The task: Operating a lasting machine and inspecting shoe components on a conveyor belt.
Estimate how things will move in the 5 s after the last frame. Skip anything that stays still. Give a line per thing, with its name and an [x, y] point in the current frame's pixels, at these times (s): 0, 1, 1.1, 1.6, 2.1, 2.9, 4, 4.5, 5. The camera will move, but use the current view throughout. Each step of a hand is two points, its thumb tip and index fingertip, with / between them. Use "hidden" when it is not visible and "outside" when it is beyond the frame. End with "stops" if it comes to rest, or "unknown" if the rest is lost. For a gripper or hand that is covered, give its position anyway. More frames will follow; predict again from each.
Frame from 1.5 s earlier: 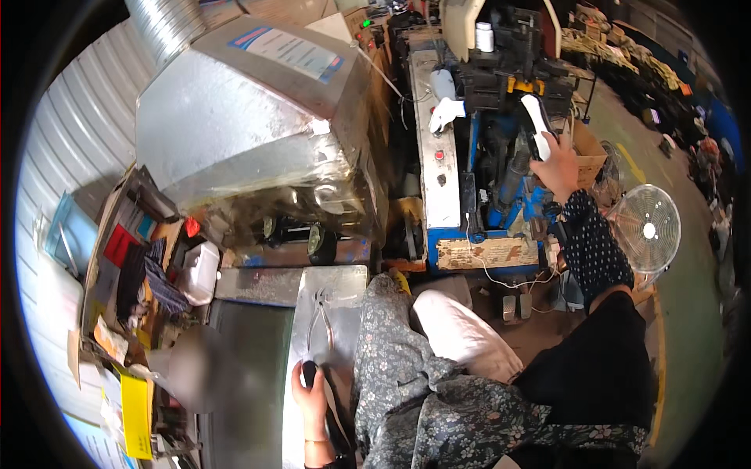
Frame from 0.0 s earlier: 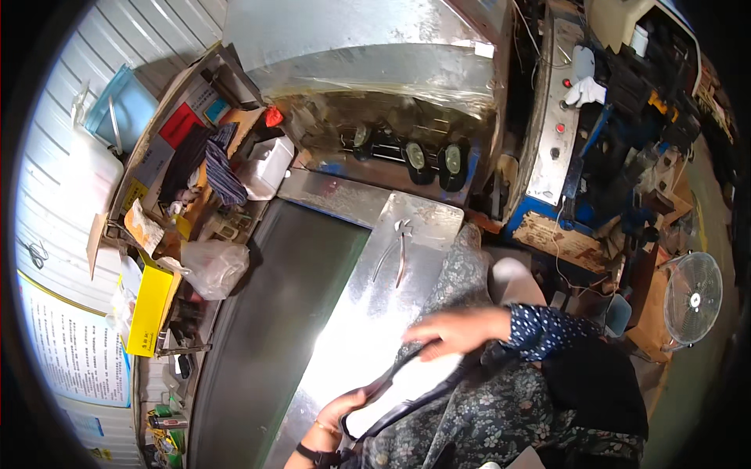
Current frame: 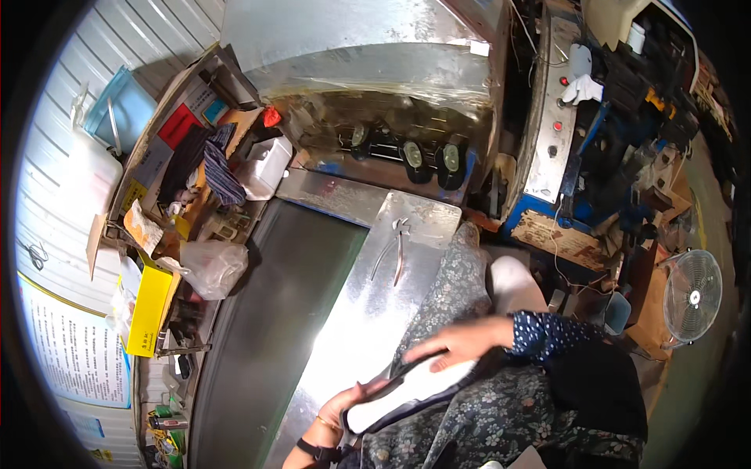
black shoe with white insole: [408, 392] [666, 143] [664, 145] [663, 151] [658, 128] [663, 120] [667, 120] [667, 119] [666, 126]
left hand: [353, 385]/[387, 384] [445, 347]/[447, 341] [444, 345]/[447, 340] [441, 340]/[444, 336] [436, 337]/[439, 334] stops
right hand: [436, 371]/[410, 358] [668, 165]/[677, 148] [663, 171]/[670, 152] [652, 183]/[668, 160] [650, 156]/[663, 134] [655, 145]/[666, 125] [661, 132]/[672, 113] [661, 133]/[671, 116] [656, 147]/[670, 131]

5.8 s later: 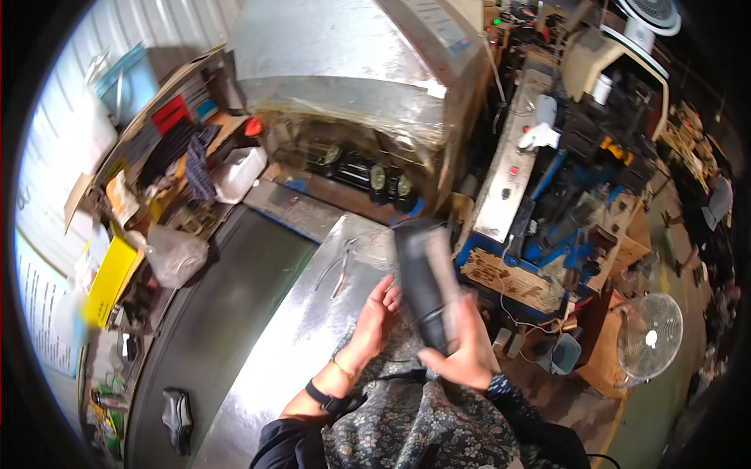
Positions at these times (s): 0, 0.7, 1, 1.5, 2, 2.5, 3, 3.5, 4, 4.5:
black shoe with white insole: [426, 285] [362, 264] [342, 185] stops
black shoe with white insole: [177, 419] [177, 419] [177, 419] [182, 409] [183, 397] [195, 373] [394, 318] [409, 345] [403, 339] [394, 347]
left hand: [369, 296]/[391, 287] [265, 352]/[258, 346] [225, 394]/[208, 386] [190, 431]/[173, 434] [196, 418]/[189, 422] [197, 380]/[199, 381] [351, 352]/[381, 354] [409, 324]/[389, 283] [399, 312]/[391, 281] [391, 314]/[385, 293]
right hand: [426, 355]/[465, 302] [397, 252]/[390, 253] [346, 260]/[342, 256] [409, 334]/[407, 329] [383, 331]/[381, 325] [401, 343]/[397, 337] [426, 272]/[425, 239] [400, 311]/[396, 291] [412, 321]/[415, 304] [399, 336]/[406, 335]

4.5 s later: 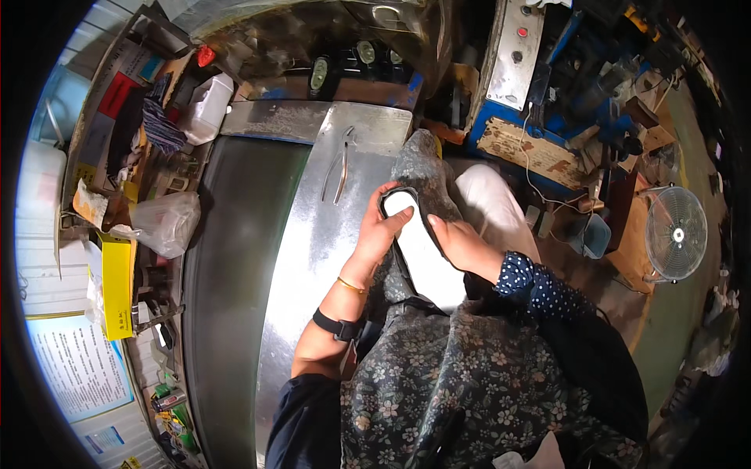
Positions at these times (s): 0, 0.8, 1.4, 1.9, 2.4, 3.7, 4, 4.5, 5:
black shoe with white insole: [422, 250] [394, 243] [385, 238] [648, 76] [675, 69] hidden hidden [656, 36] [668, 32]
left hand: [411, 209]/[398, 185] [375, 196]/[365, 218] [352, 210]/[374, 207] [431, 280]/[437, 257] [429, 268]/[431, 261] [367, 285]/[402, 250] outside [446, 289]/[456, 257] [423, 261]/[426, 254]
right hand: [426, 233]/[432, 230] [399, 243]/[423, 208] [399, 226]/[405, 195] [600, 155]/[611, 104] [643, 92]/[648, 64] [595, 82]/[591, 66] [492, 210]/[487, 200] [504, 202]/[499, 194] [639, 44]/[653, 33]

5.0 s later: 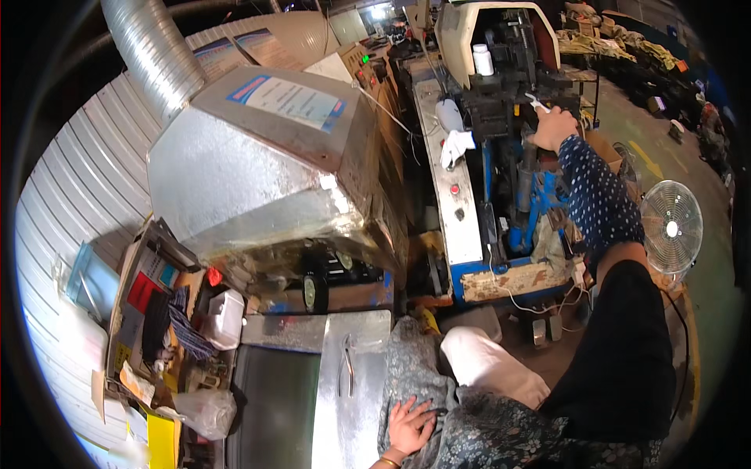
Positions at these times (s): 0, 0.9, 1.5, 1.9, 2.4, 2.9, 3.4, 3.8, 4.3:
black shoe with white insole: [540, 113] [545, 116] [554, 166] [387, 396] [411, 425] [352, 300] [318, 296] stops
left hand: [433, 420]/[435, 414] [432, 419]/[432, 414] [432, 415]/[432, 409] [352, 389]/[378, 371] [408, 436]/[402, 405] [381, 432]/[381, 425] [375, 449]/[371, 441] outside outside
right hand: [535, 135]/[541, 109] [539, 134]/[543, 106] [557, 217]/[559, 177] [442, 434]/[426, 382] [448, 386]/[433, 387] [365, 314]/[366, 296] [405, 412]/[400, 410] stops

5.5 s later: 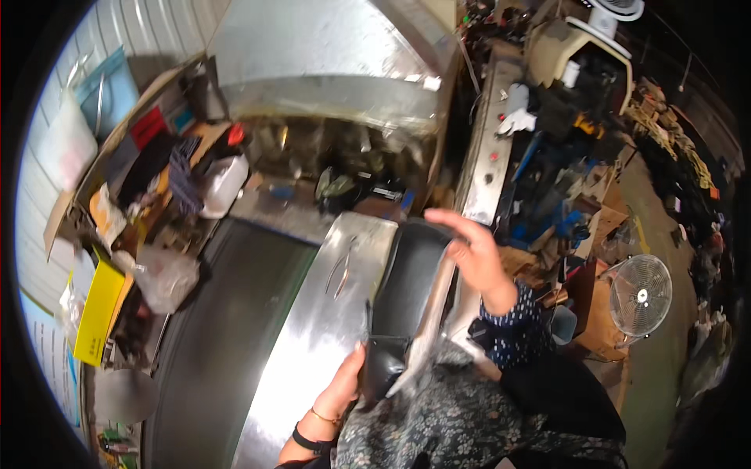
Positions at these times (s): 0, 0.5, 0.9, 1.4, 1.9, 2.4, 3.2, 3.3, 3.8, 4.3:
black shoe with white insole: [406, 307] [452, 329] [447, 316] [432, 315] [435, 315] [407, 311] [500, 251] [546, 219] [601, 163] [604, 162]
left hand: [368, 357]/[380, 339] [427, 312]/[398, 272] [416, 301]/[399, 271] [413, 299]/[400, 281] [414, 300]/[403, 282] [377, 297]/[365, 309] [426, 322]/[425, 305] [419, 352]/[421, 334] [409, 344]/[411, 335] [410, 338]/[411, 332]
right hand: [441, 251]/[431, 211] [418, 298]/[408, 283] [423, 298]/[419, 281] [427, 314]/[425, 323] [434, 331]/[434, 319] [404, 326]/[418, 305] [503, 296]/[489, 262] [546, 259]/[546, 226] [594, 179]/[601, 158] [579, 197]/[592, 172]

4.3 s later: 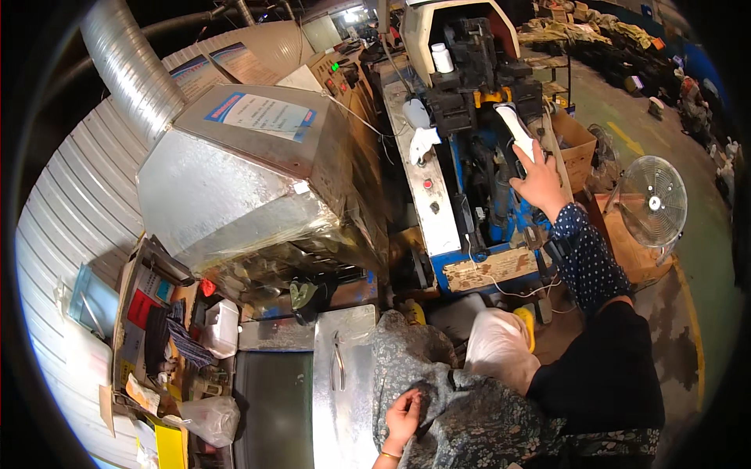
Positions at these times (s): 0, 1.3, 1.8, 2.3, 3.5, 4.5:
black shoe with white insole: [516, 135] [500, 105] [502, 106] [503, 103] [512, 124] [426, 415]
right hand: [517, 183]/[516, 147] [502, 143]/[498, 115] [502, 143]/[499, 116] [499, 123]/[501, 97] [511, 155]/[518, 123] [455, 382]/[440, 378]

